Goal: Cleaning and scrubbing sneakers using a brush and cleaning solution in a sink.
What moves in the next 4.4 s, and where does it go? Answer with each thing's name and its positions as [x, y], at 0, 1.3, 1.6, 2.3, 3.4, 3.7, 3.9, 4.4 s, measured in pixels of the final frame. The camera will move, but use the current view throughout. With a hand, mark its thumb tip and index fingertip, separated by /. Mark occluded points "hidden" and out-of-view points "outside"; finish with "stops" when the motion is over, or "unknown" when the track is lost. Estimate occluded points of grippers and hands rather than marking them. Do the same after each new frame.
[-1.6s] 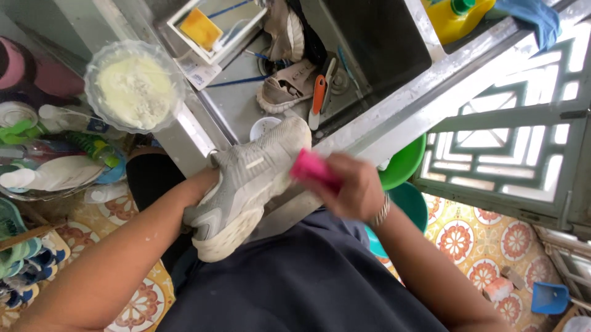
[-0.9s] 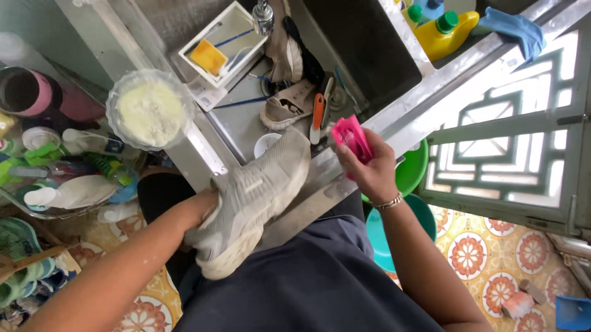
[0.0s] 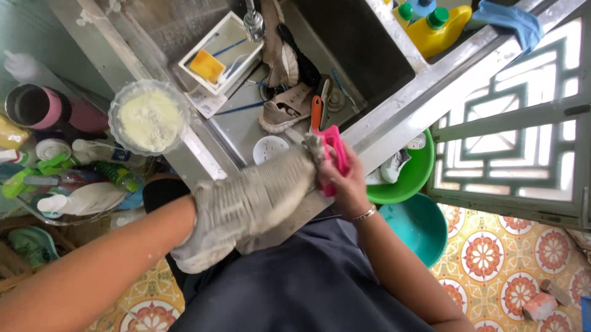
grey-white sneaker: [245, 203] [240, 217] [240, 216] [241, 206] [244, 202] [247, 203] [251, 207] [261, 194]
pink scrub brush: [331, 160] [313, 168] [313, 167] [306, 185] [317, 159] [320, 160] [302, 187] [292, 190]
left hand: [244, 206]/[247, 203] [257, 188]/[260, 192] [258, 180]/[262, 186] [284, 160]/[289, 172] [283, 159]/[294, 171] [276, 163]/[287, 174] [260, 164]/[269, 172] [248, 173]/[256, 178]
right hand: [320, 166]/[328, 136] [307, 180]/[316, 167] [307, 181]/[315, 170] [300, 193]/[306, 179] [305, 178]/[312, 168] [308, 177]/[314, 167] [298, 200]/[305, 186] [294, 195]/[297, 181]

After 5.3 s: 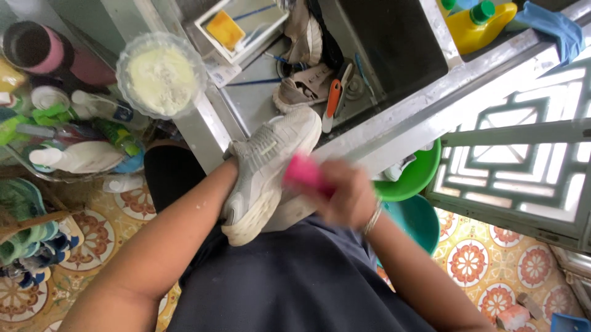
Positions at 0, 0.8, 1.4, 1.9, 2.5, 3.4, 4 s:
grey-white sneaker: [268, 171] [252, 172] [257, 151] [262, 169] [284, 150] [295, 142] [292, 143]
pink scrub brush: [307, 175] [316, 148] [302, 113] [321, 121] [352, 134] [318, 181] [322, 183]
left hand: [258, 160]/[265, 165] [269, 153]/[274, 157] [266, 150]/[271, 151] [237, 187]/[253, 188] [274, 223]/[267, 165] [295, 193]/[281, 149] [300, 197]/[281, 150]
right hand: [308, 181]/[321, 173] [303, 166]/[316, 158] [301, 127]/[313, 116] [281, 133]/[279, 121] [350, 147]/[341, 122] [309, 194]/[313, 164] [315, 199]/[318, 178]

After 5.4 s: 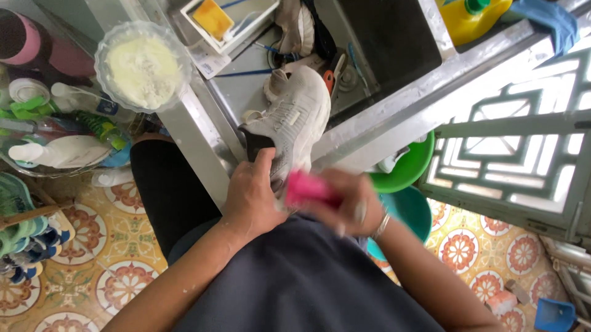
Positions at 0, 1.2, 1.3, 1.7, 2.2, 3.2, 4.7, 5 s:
pink scrub brush: [309, 191] [328, 162] [307, 188] [314, 171] [306, 180] [332, 165] [309, 186] [303, 197]
right hand: [308, 205]/[306, 176] [315, 185]/[320, 171] [310, 197]/[308, 175] [308, 186]/[311, 163] [301, 190]/[307, 171] [320, 190]/[317, 168] [309, 198]/[307, 175] [309, 205]/[303, 180]

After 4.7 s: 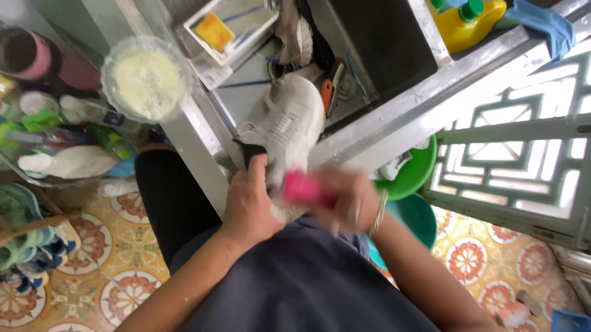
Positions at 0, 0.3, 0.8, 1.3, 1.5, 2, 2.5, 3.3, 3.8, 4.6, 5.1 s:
grey-white sneaker: [286, 140] [285, 140] [282, 143] [285, 146] [291, 142] [267, 160] [265, 172] [299, 140] [304, 141] [307, 149] [306, 153]
pink scrub brush: [307, 189] [301, 199] [315, 176] [324, 169] [301, 211] [310, 100] [332, 110] [390, 138] [375, 160] [415, 136] [416, 129]
left hand: [294, 209]/[267, 156] [293, 206]/[263, 155] [293, 207]/[265, 159] [289, 211]/[265, 162] [289, 211]/[264, 163] [272, 236]/[253, 181] [277, 231]/[265, 178] [352, 172]/[326, 147] [360, 176]/[346, 145] [370, 175]/[357, 143] [362, 174]/[348, 148]
right hand: [307, 200]/[305, 178] [307, 208]/[300, 183] [308, 198]/[307, 165] [312, 197]/[310, 180] [299, 222]/[297, 195] [311, 120]/[318, 98] [275, 142]/[287, 137] [380, 144]/[388, 120] [381, 144]/[397, 122] [405, 146]/[422, 117] [399, 140]/[419, 112]

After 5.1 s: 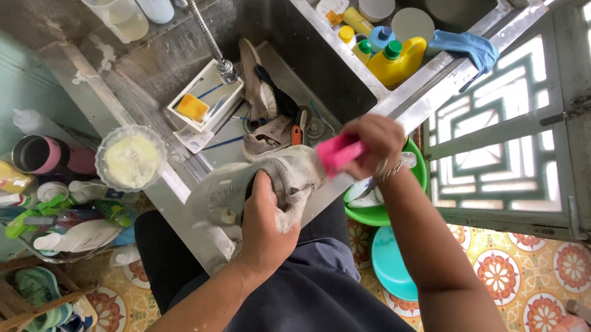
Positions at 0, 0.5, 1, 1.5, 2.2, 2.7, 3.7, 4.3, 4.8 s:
grey-white sneaker: [254, 187] [244, 188] [236, 192] [237, 196] [245, 192] [247, 190] [188, 201] [254, 207] [266, 213]
pink scrub brush: [339, 153] [319, 175] [310, 185] [321, 162] [303, 191] [300, 187] hidden [325, 141] [315, 166]
left hand: [305, 196]/[289, 177] [296, 210]/[279, 181] [292, 220]/[277, 196] [288, 202]/[272, 182] [273, 195]/[260, 173] [270, 192]/[256, 171] [200, 233]/[179, 232] [278, 150]/[263, 152] [295, 161]/[278, 168]
right hand: [325, 164]/[341, 139] [316, 173]/[325, 146] [308, 188]/[320, 152] [308, 178]/[320, 149] [304, 186]/[316, 152] [297, 187]/[311, 152] [267, 179]/[264, 163] [313, 155]/[321, 132] [309, 184]/[314, 170]

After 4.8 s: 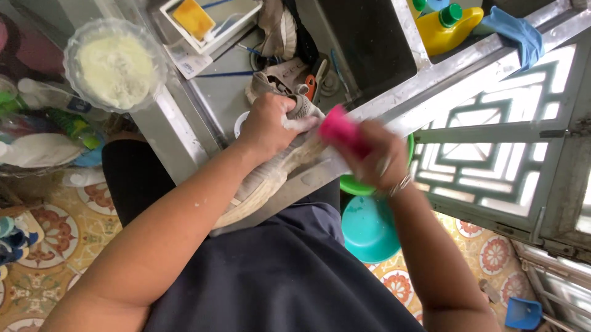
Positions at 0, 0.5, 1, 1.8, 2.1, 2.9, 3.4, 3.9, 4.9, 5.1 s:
pink scrub brush: [343, 132] [311, 167] [336, 141] [336, 144] [321, 156] [335, 142] [314, 173] [324, 163] [349, 134] [333, 153]
left hand: [316, 121]/[292, 124] [312, 116]/[294, 120] [315, 118]/[295, 122] [314, 119]/[292, 126] [318, 121]/[302, 121] [316, 120]/[293, 125] [318, 120]/[292, 127] [318, 123]/[290, 128] [314, 126]/[280, 133] [312, 124]/[280, 133]
right hand: [330, 152]/[340, 137] [317, 164]/[330, 152] [325, 159]/[336, 147] [314, 169]/[321, 152] [307, 175]/[318, 164] [314, 168]/[320, 158] [317, 182]/[317, 170] [326, 169]/[337, 158] [341, 159]/[351, 142] [334, 161]/[341, 138]

